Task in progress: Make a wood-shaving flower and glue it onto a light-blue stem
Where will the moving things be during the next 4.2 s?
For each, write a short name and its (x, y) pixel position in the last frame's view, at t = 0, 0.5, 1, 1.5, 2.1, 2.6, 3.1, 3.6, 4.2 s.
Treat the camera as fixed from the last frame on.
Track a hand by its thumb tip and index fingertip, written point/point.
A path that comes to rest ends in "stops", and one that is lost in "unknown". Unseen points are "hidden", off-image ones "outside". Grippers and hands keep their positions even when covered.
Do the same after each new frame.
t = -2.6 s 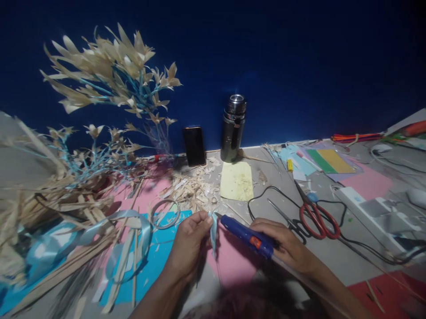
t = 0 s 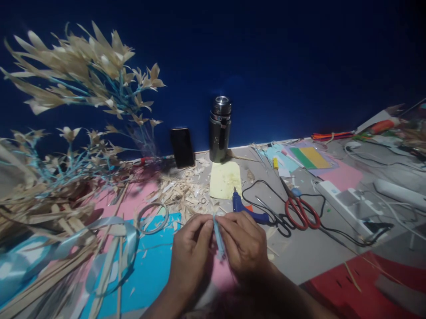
wood-shaving flower with light-blue ribbon stem: (218, 232) (216, 231) (213, 232) (212, 232) (211, 234) (211, 235) (209, 236) (210, 234) (213, 232)
left hand: (217, 222)/(219, 221) (214, 222)/(214, 231) (214, 221)/(208, 225) (209, 223)/(208, 225) (213, 223)/(207, 227) (213, 224)/(206, 226) (211, 222)/(208, 229) (215, 225)/(210, 232) (205, 222)/(201, 232)
right hand: (225, 227)/(212, 219) (224, 225)/(220, 227) (210, 239)/(216, 247) (207, 238)/(216, 246) (207, 236)/(213, 243) (208, 235)/(217, 242) (207, 235)/(211, 237) (209, 237)/(212, 240) (214, 233)/(217, 239)

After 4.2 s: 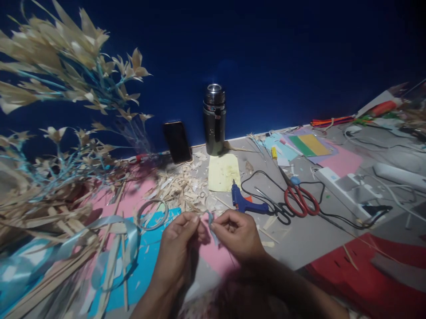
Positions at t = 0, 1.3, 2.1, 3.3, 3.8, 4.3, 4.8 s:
wood-shaving flower with light-blue ribbon stem: (212, 225) (204, 228) (199, 223) (200, 226) (199, 225) (200, 223) (200, 219)
left hand: (202, 216)/(199, 226) (206, 223)/(198, 224) (203, 218)/(198, 221) (204, 225)/(200, 226) (204, 224)/(199, 229) (205, 223)/(204, 229) (203, 221)/(204, 224)
right hand: (213, 226)/(216, 232) (205, 231)/(211, 231) (201, 222)/(207, 237) (199, 234)/(206, 236) (202, 234)/(209, 234) (199, 233)/(209, 232) (198, 233)/(203, 234)

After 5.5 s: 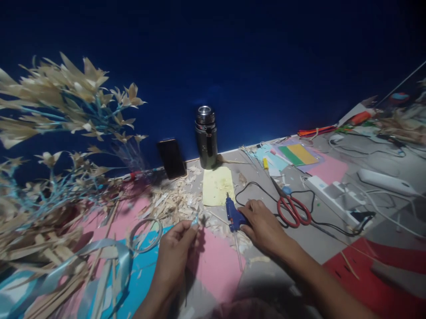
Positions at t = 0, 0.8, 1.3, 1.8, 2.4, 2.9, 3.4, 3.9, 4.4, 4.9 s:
blue hot glue gun: (234, 215) (243, 209) (234, 217) (234, 221) (234, 223) (231, 215) (227, 207) stops
wood-shaving flower with light-blue ribbon stem: (196, 221) (206, 209) (205, 210) (205, 212) (205, 212) (208, 211) (223, 222) (224, 224) (223, 225) (222, 227)
left hand: (201, 223)/(198, 233) (210, 207)/(207, 216) (209, 210)/(208, 220) (209, 213)/(207, 223) (207, 214)/(206, 223) (213, 215)/(210, 225) (226, 231)/(222, 241) (223, 228)/(225, 236) (223, 231)/(223, 248) (223, 231)/(224, 239)
right hand: (245, 225)/(238, 213) (248, 221)/(240, 219) (239, 230)/(235, 231) (240, 233)/(239, 234) (240, 234)/(240, 235) (240, 220)/(231, 207) (231, 219)/(224, 221) (229, 216)/(230, 215) (229, 225)/(229, 225) (227, 221)/(228, 220)

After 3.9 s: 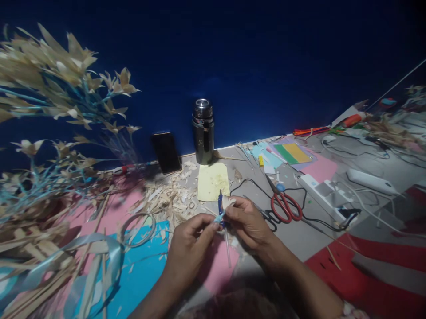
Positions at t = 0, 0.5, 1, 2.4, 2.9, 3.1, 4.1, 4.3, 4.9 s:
wood-shaving flower with light-blue ribbon stem: (219, 219) (218, 220) (217, 222) (208, 222) (212, 226) (214, 229) (213, 222) (209, 220) (217, 225)
left hand: (218, 223)/(219, 231) (218, 226)/(218, 242) (218, 225)/(219, 234) (212, 229)/(205, 242) (213, 238)/(213, 244) (213, 240)/(206, 252) (211, 227)/(209, 243) (209, 226)/(203, 244) (214, 229)/(214, 243)
right hand: (224, 211)/(225, 210) (225, 219)/(224, 220) (222, 216)/(223, 215) (225, 210)/(225, 229) (216, 232)/(207, 224) (215, 237)/(206, 228) (225, 216)/(219, 210) (223, 222)/(215, 214) (218, 220)/(222, 217)

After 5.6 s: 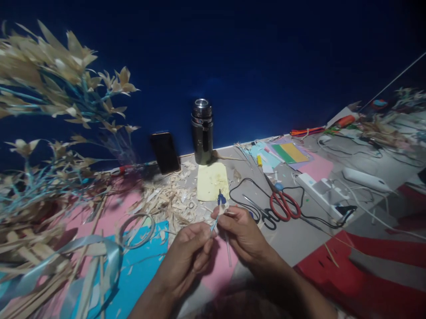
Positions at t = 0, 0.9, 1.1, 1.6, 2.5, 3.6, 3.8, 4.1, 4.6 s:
blue hot glue gun: (222, 200) (222, 200) (222, 200) (222, 200) (226, 211) (226, 223) (226, 222) (227, 220) (226, 218)
wood-shaving flower with light-blue ribbon stem: (216, 224) (196, 227) (202, 229) (203, 229) (187, 217) (203, 196) stops
left hand: (214, 227)/(209, 248) (201, 230)/(197, 244) (206, 234)/(201, 246) (201, 234)/(200, 243) (181, 224)/(182, 231) (195, 205)/(198, 212) (196, 205)/(198, 214) (196, 206)/(196, 212) (196, 205)/(195, 212)
right hand: (217, 219)/(215, 218) (224, 212)/(223, 229) (207, 229)/(205, 225) (207, 215)/(216, 224) (238, 218)/(231, 209) (229, 232)/(222, 231) (231, 231)/(223, 232) stops

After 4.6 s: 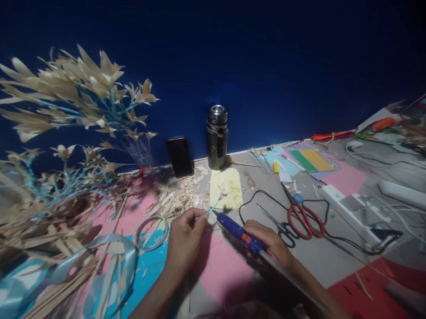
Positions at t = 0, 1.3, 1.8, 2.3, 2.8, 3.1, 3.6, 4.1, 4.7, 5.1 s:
blue hot glue gun: (241, 233) (245, 224) (249, 223) (256, 213) (247, 224) (244, 224) (257, 228) (274, 233) stops
wood-shaving flower with light-blue ribbon stem: (214, 206) (212, 205) (209, 208) (210, 210) (210, 209) (219, 216) (230, 228) (233, 230) (231, 232) (229, 232)
left hand: (209, 215)/(208, 221) (207, 214)/(205, 220) (210, 217)/(203, 220) (208, 219)/(200, 221) (209, 218)/(202, 221) (218, 223)/(212, 227) (228, 238)/(221, 246) (230, 237)/(229, 247) (226, 238)/(226, 258) (223, 240)/(223, 254)
right hand: (248, 249)/(240, 247) (250, 232)/(245, 229) (255, 230)/(248, 217) (263, 224)/(257, 209) (258, 224)/(253, 210) (247, 210)/(242, 218) (235, 226)/(231, 222) (233, 219)/(242, 223) (234, 225)/(237, 225) (231, 222)/(236, 222)

